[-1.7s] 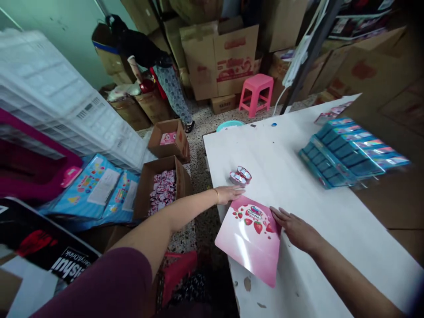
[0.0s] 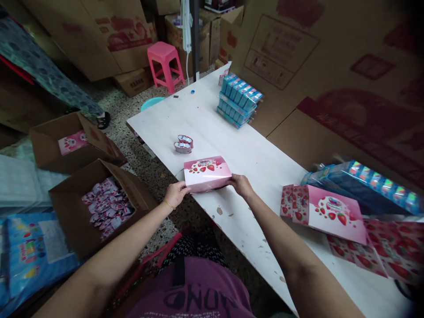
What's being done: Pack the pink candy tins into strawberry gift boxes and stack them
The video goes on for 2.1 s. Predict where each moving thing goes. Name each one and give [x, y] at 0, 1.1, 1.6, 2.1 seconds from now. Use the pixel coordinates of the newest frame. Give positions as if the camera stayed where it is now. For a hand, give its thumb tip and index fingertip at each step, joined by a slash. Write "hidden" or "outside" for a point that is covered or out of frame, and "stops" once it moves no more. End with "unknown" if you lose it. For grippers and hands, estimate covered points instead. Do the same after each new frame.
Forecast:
left hand: [190, 188]/[190, 190] [200, 197]/[195, 197] [199, 198]/[194, 198] [197, 198]/[189, 188]

